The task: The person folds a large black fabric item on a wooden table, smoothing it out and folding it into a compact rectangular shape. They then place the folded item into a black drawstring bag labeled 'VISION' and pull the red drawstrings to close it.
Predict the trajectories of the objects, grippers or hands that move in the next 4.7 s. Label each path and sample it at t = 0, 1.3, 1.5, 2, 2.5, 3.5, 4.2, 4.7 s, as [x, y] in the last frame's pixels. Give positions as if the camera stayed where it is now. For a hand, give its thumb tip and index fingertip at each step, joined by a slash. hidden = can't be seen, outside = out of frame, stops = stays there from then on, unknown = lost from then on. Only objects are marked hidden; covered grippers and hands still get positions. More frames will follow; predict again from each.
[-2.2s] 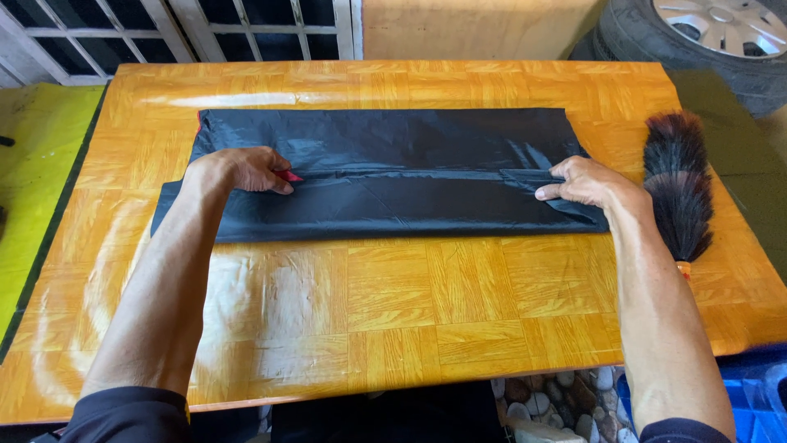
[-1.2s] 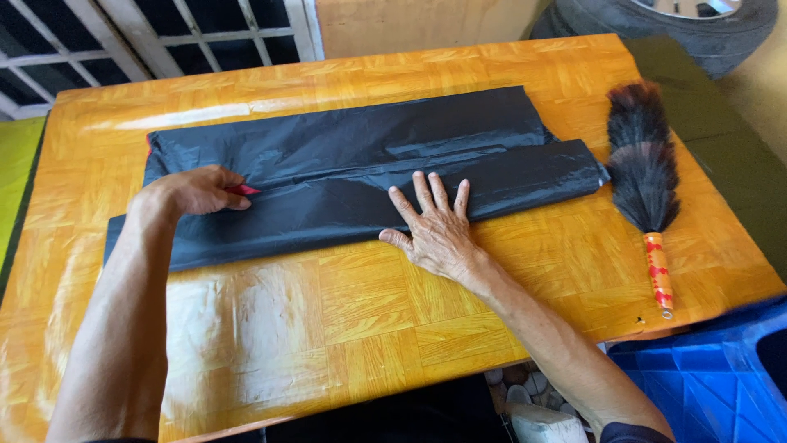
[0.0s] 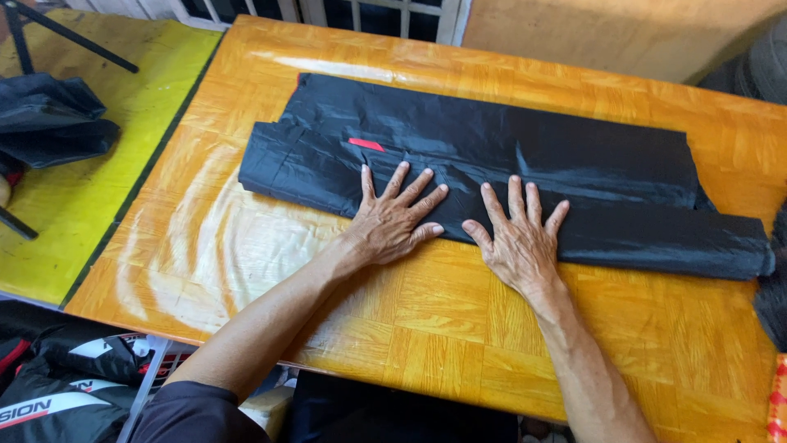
black fabric garment with red trim: [489, 176] [474, 211] [470, 212] [471, 213] [467, 209] [452, 213] [480, 210] [476, 208]
left hand: [442, 231]/[448, 189] [390, 292]/[422, 242] [448, 228]/[450, 198] [458, 209]/[455, 198] [450, 210]/[455, 190] [489, 266]/[489, 217] [472, 253]/[476, 214] [399, 229]/[381, 188]
right hand: [467, 225]/[485, 188] [532, 289]/[508, 255] [532, 295]/[505, 253] [461, 287]/[453, 241] [449, 278]/[458, 231] [639, 278]/[668, 250] [471, 235]/[480, 200] [460, 239]/[477, 199]

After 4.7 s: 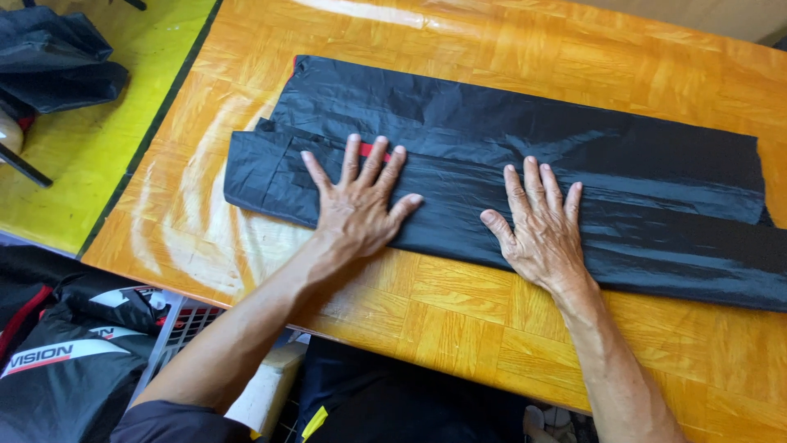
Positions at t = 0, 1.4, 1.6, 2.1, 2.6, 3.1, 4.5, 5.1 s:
black fabric garment with red trim: [507, 180] [497, 179] [489, 183] [485, 180] [498, 180] [514, 182] [502, 181] [503, 177]
left hand: [420, 199]/[402, 152] [375, 196]/[362, 145] [373, 197]/[361, 145] [356, 184]/[344, 139] [352, 187]/[317, 125] [399, 201]/[396, 155] [495, 237]/[501, 186] [496, 232]/[500, 181]
right hand: [485, 213]/[507, 169] [472, 225]/[496, 180] [388, 224]/[396, 161] [354, 230]/[366, 167] [354, 228]/[368, 164] [375, 230]/[400, 151] [621, 237]/[665, 200] [536, 248]/[562, 196]

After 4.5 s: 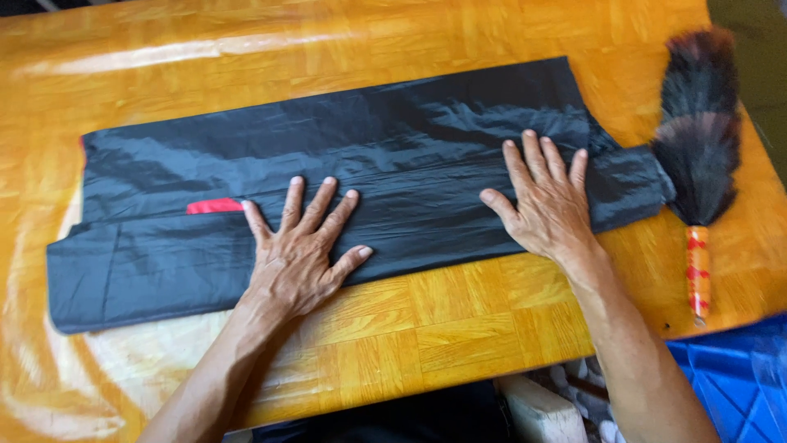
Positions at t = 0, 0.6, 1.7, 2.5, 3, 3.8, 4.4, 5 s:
left hand: [368, 251]/[356, 196] [365, 247]/[351, 193] [359, 243]/[338, 191] [354, 239]/[329, 179] [351, 243]/[329, 188] [371, 258]/[361, 197] stops
right hand: [485, 196]/[508, 146] [411, 243]/[415, 183] [415, 219]/[414, 164] [413, 213]/[411, 160] [408, 223]/[408, 166] [379, 240]/[375, 176] [405, 249]/[402, 188] [528, 197]/[555, 160]

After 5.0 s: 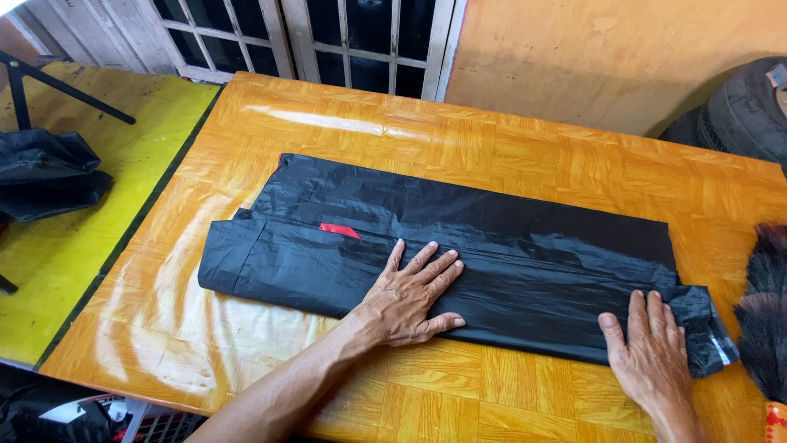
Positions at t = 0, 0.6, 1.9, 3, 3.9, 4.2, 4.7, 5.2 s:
left hand: [463, 321]/[464, 263] [457, 325]/[461, 266] [361, 270]/[349, 229] [354, 257]/[350, 227] [454, 313]/[452, 267] [454, 312]/[450, 267] [452, 313]/[447, 270] [449, 314]/[447, 274]
right hand: [605, 319]/[636, 294] [453, 307]/[457, 262] [441, 318]/[456, 264] [441, 314]/[460, 260] [477, 313]/[497, 265] [551, 303]/[575, 268] [457, 216]/[462, 182] [472, 195]/[465, 184]

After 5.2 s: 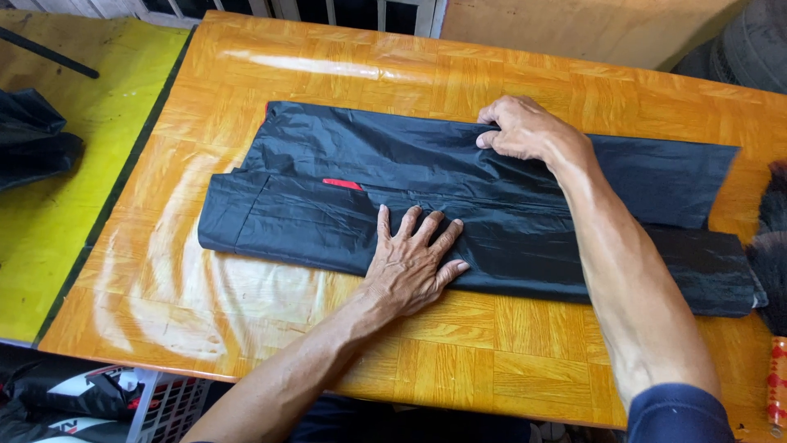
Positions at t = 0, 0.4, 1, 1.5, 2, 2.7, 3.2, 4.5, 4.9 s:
black fabric garment with red trim: [477, 208] [481, 240] [476, 245] [482, 250] [478, 252] [458, 244] [452, 243] [469, 250] [467, 247]
left hand: [466, 265]/[460, 225] [470, 275]/[460, 225] [473, 288]/[455, 241] [400, 279]/[373, 226] [463, 279]/[465, 228] [473, 292]/[469, 229] [462, 267]/[468, 228] [407, 237]/[372, 193] [384, 243]/[333, 187]
right hand: [483, 139]/[475, 129] [487, 225]/[491, 224] [473, 275]/[474, 272] [450, 293]/[449, 241] [448, 292]/[443, 268] [460, 236]/[469, 199] [560, 255]/[595, 215] [421, 247]/[428, 200] [420, 248]/[429, 201]

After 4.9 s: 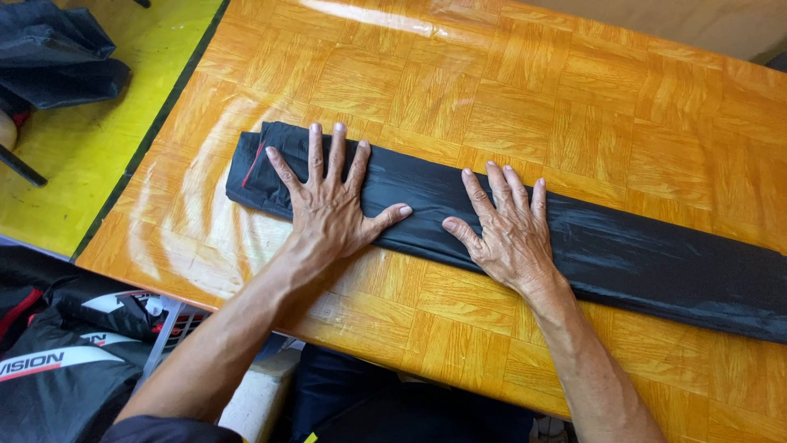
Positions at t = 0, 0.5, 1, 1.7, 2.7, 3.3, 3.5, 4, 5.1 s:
black fabric garment with red trim: [498, 226] [488, 225] [483, 221] [484, 226] [468, 224] [469, 221] [470, 224] [489, 227] [466, 215]
left hand: [411, 210]/[367, 145] [396, 202]/[359, 145] [373, 194]/[331, 135] [367, 204]/[312, 131] [344, 184]/[315, 133] [357, 193]/[315, 133] [357, 197]/[314, 133] [437, 227]/[431, 172] [508, 226]/[519, 185]
right hand: [447, 221]/[464, 173] [400, 198]/[403, 155] [379, 214]/[397, 157] [376, 219]/[393, 161] [325, 203]/[329, 146] [370, 241]/[391, 170] [383, 246]/[405, 174] [409, 249]/[434, 165] [510, 230]/[520, 190]

